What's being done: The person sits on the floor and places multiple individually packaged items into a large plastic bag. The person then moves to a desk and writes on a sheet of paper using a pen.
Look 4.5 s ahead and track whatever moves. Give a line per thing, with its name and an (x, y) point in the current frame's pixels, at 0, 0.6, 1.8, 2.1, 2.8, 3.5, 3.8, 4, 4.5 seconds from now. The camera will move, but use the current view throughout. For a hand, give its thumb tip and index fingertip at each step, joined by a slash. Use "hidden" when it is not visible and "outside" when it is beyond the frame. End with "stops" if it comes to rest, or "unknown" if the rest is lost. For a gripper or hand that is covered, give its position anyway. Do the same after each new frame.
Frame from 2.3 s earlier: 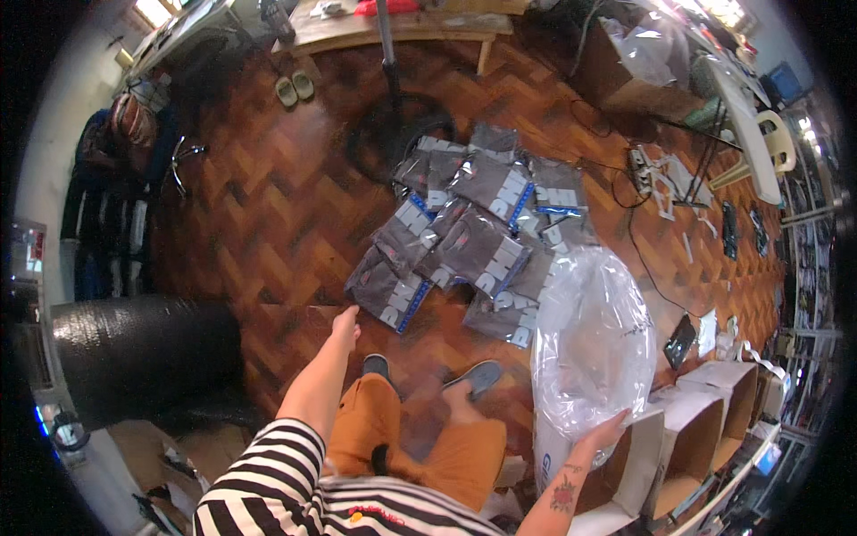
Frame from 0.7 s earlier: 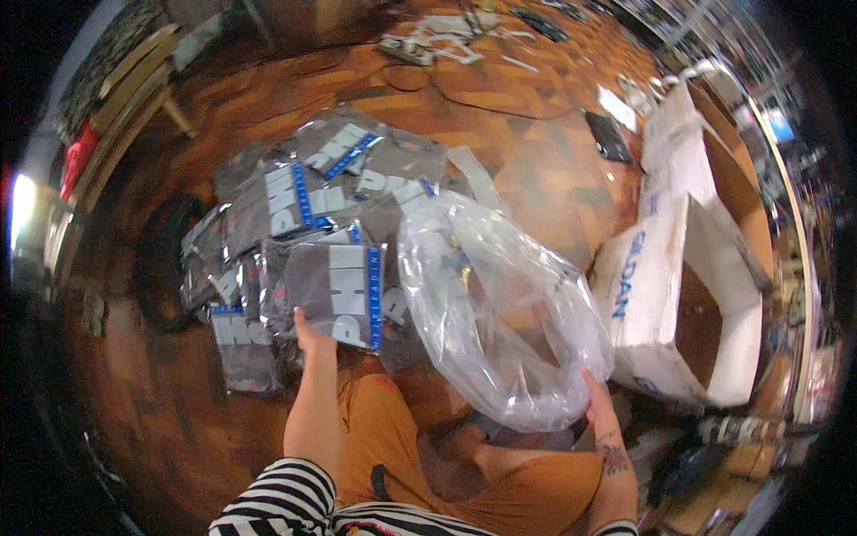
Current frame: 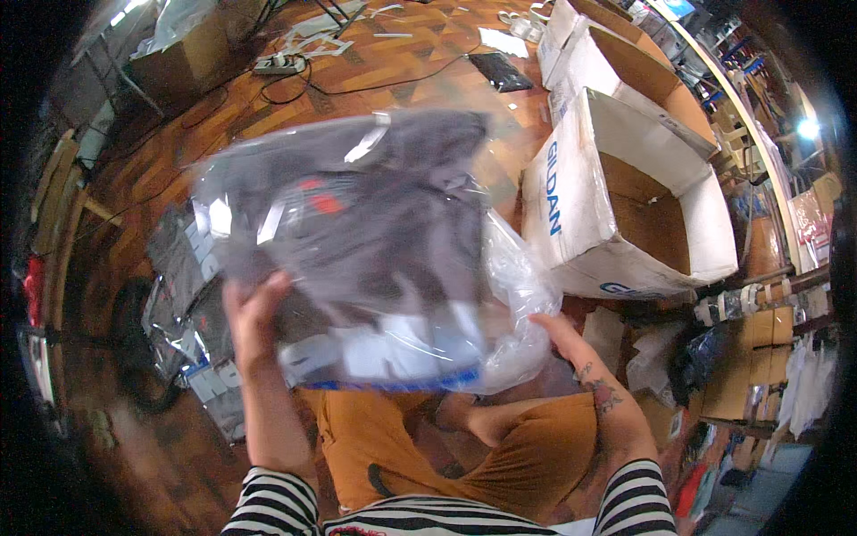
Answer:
large clear plastic bag: (516, 301) (438, 297) (450, 286) (454, 291) (454, 324) (442, 304) (448, 305) stops
packaged gray T-shirt: (348, 248) (429, 334) (491, 322) (499, 329) (506, 331) (491, 309) stops
packaged gray T-shirt: (301, 239) (301, 239) (301, 239) (301, 239) (301, 239) (297, 239) (279, 270) (281, 274) (296, 258)
left hand: (277, 278)/(267, 267) (398, 322)/(381, 305) (475, 306)/(477, 285) (482, 300)/(472, 288) (414, 362)/(412, 320) (281, 289)/(254, 325) (278, 318)/(251, 321) (244, 314)/(231, 296) (266, 263)/(251, 244)
right hand: (530, 317)/(531, 308) (535, 327)/(564, 312) (561, 287)/(566, 262) (544, 300)/(542, 272) (498, 367)/(479, 353) (431, 275)/(434, 246) (464, 335)/(458, 320) (490, 348)/(487, 339) (479, 328)/(473, 318)

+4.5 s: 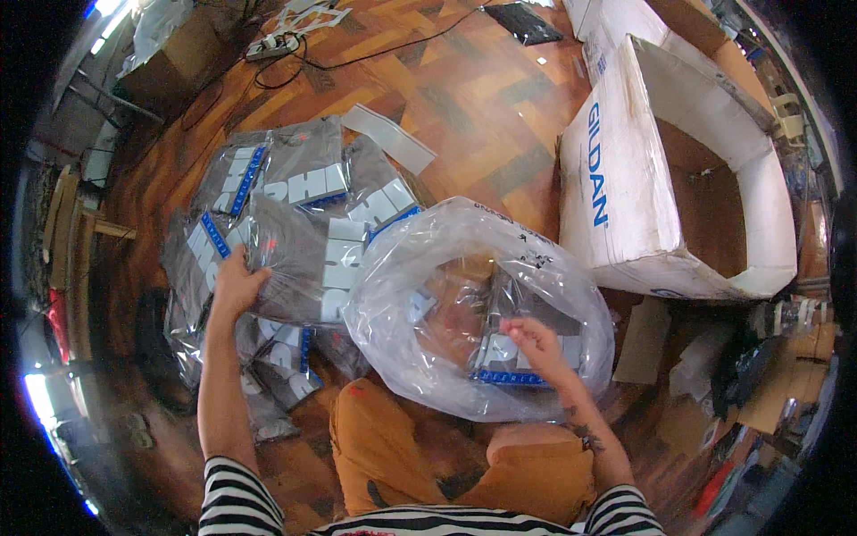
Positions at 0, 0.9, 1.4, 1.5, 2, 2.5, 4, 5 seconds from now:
large clear plastic bag: (479, 311) (476, 315) (460, 313) (453, 319) (449, 304) (460, 315) (470, 317) (453, 317)
packaged gray T-shirt: (301, 261) (468, 317) (457, 325) (450, 327) (447, 315) (421, 321) stops
packaged gray T-shirt: (238, 317) (238, 317) (238, 317) (238, 317) (238, 317) (245, 318) (498, 342) (506, 322)
left hand: (266, 273)/(249, 253) (394, 283)/(370, 264) (391, 303)/(387, 311) (362, 309)/(373, 311) (350, 337)/(356, 313) (246, 336)/(255, 342) (474, 321)/(460, 317) (446, 310)/(435, 275)
right hand: (509, 340)/(504, 326) (500, 333)/(505, 325) (480, 321)/(480, 307) (477, 311)/(476, 297) (446, 312)/(450, 302) (544, 358)/(547, 345) (587, 317)/(598, 308) (481, 345)/(492, 298)

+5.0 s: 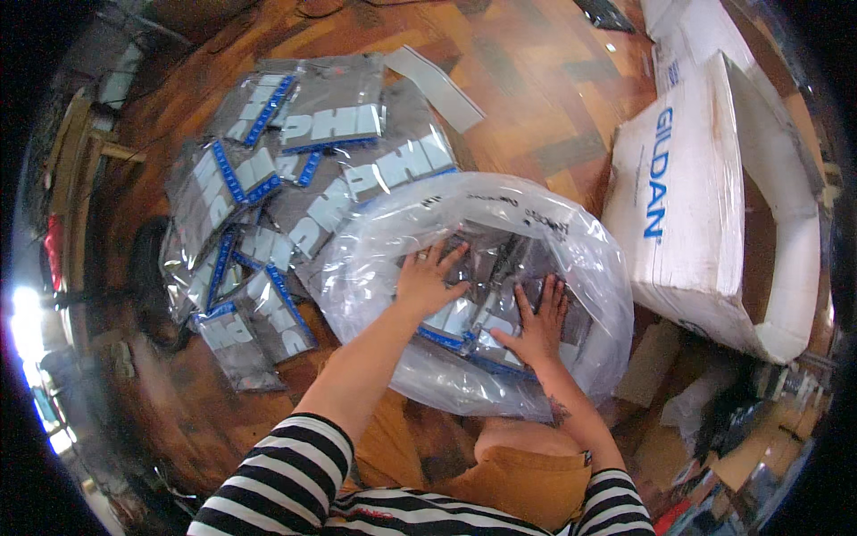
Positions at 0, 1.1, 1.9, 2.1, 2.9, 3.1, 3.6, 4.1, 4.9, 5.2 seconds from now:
large clear plastic bag: (475, 295) (475, 295) (475, 295) (475, 295) (484, 293) (488, 293) (474, 296) (482, 283) (505, 287) (506, 284)
packaged gray T-shirt: (529, 315) (549, 324) stops
packaged gray T-shirt: (238, 346) (285, 346) (207, 358) (409, 406) (474, 305) (466, 293) (441, 292) stops
packaged gray T-shirt: hidden hidden hidden hidden (257, 257) (257, 257) (257, 257) (257, 257) (259, 253) (254, 138)
left hand: (467, 286)/(463, 246) (258, 353)/(256, 350) (235, 418)/(222, 380) (321, 461)/(318, 408) (417, 251)/(385, 222) (424, 271)/(396, 239) (374, 247)/(342, 215) (396, 248)/(400, 206) (239, 283)/(234, 287) (200, 228)/(207, 223)
right hand: (496, 332)/(519, 285) (556, 358)/(554, 350) (383, 400)/(373, 265) (443, 370)/(482, 256) (520, 313)/(519, 304) (497, 279)/(499, 267) (471, 294)/(511, 267) (416, 310)/(416, 261) (597, 361)/(599, 353) (593, 356)/(599, 346)

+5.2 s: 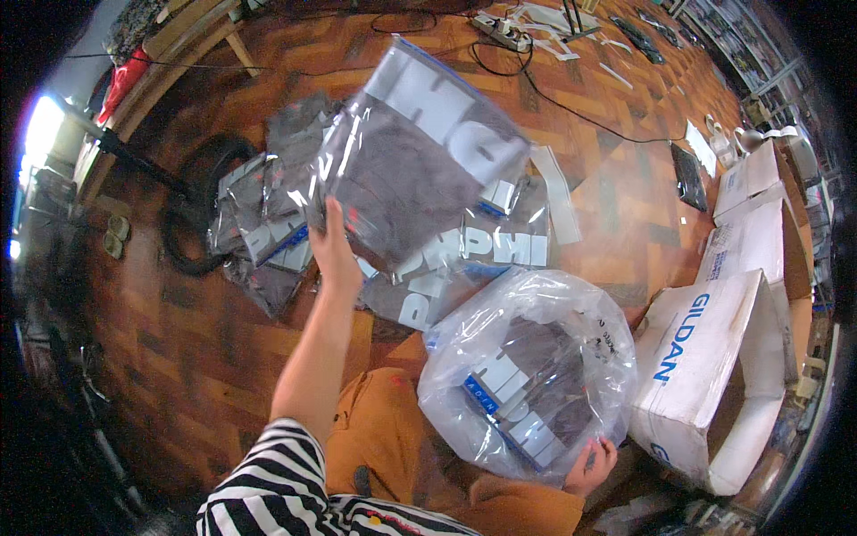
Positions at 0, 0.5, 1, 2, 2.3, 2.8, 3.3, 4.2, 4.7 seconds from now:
large clear plastic bag: (529, 373) (531, 384) (528, 380) (550, 392) (543, 378) (549, 392) (560, 393) (528, 382) (528, 382)
packaged gray T-shirt: (418, 154) (339, 178) (328, 183) (577, 406) (531, 414) (510, 408) (528, 418) (546, 420) (544, 415)
left hand: (330, 200)/(327, 196) (298, 181)/(266, 187) (283, 191)/(260, 200) (535, 380)/(595, 356) (573, 382)/(595, 374) (515, 380)/(503, 352) (543, 394)/(534, 357) (555, 421)/(575, 390) (555, 412)/(570, 380)
right hand: (586, 448)/(592, 443) (580, 464)/(603, 461) (589, 464)/(601, 468) (615, 452)/(620, 452) (611, 439)/(616, 435) (612, 414)/(620, 415) (621, 441)/(635, 438) (543, 418)/(590, 398) (545, 409)/(589, 390)

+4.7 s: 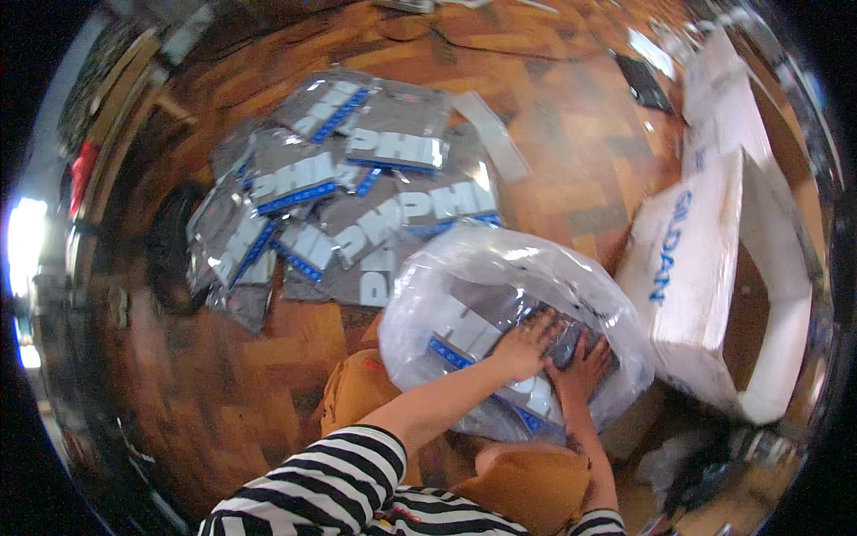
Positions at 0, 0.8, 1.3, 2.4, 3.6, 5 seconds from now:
packaged gray T-shirt: (311, 257) (317, 256) (311, 227) (307, 311) (314, 326) (510, 341)
left hand: (553, 363)/(562, 325) (356, 271)/(356, 280) (291, 261)/(283, 253) (278, 323)/(270, 312) (298, 329)/(281, 292) (432, 287)/(408, 248)
right hand: (546, 361)/(589, 332) (577, 396)/(601, 356) (460, 426)/(480, 381) (459, 429)/(477, 387) (594, 411)/(594, 399) (546, 343)/(540, 339)

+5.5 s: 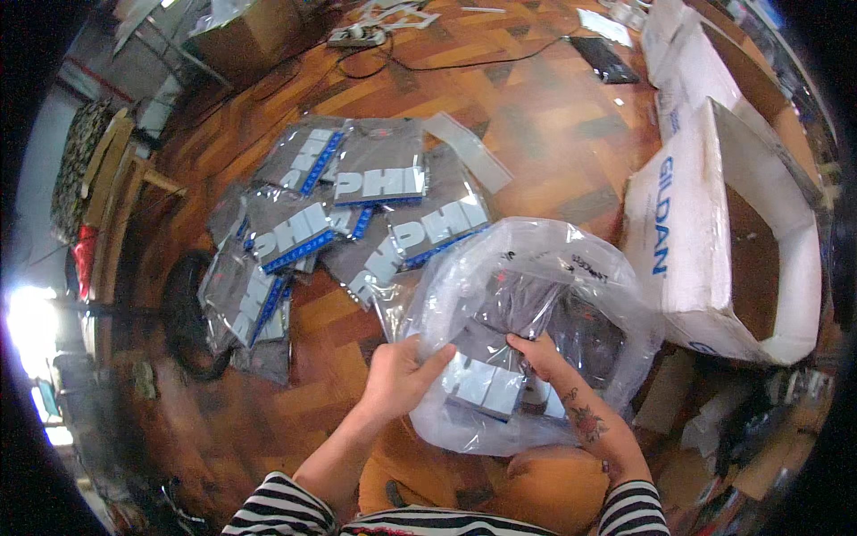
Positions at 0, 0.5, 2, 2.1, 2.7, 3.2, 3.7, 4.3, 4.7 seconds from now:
packaged gray T-shirt: (498, 351) (481, 348) (473, 354) stops
packaged gray T-shirt: (244, 295) (244, 295) (349, 395) (341, 391) (316, 357) (232, 285) (556, 360) (566, 358) (566, 358)
packaged gray T-shirt: (364, 261) (364, 261) (364, 261) (364, 261) (364, 261) (364, 261) (364, 261) (364, 261) (381, 256)
left hand: (449, 352)/(435, 359) (311, 295)/(309, 296) (321, 413)/(310, 411) (309, 402)/(299, 401) (284, 370)/(294, 375) (200, 359)/(202, 343) (535, 351)/(519, 322) (473, 349)/(466, 327) (375, 257)/(367, 278)
right hand: (507, 338)/(507, 325) (516, 325)/(545, 297) (643, 362)/(643, 359) (648, 363)/(651, 358) (631, 391)/(640, 389) (631, 391)/(644, 384) (648, 382)/(652, 379) (664, 390)/(680, 382) (567, 437)/(582, 398)

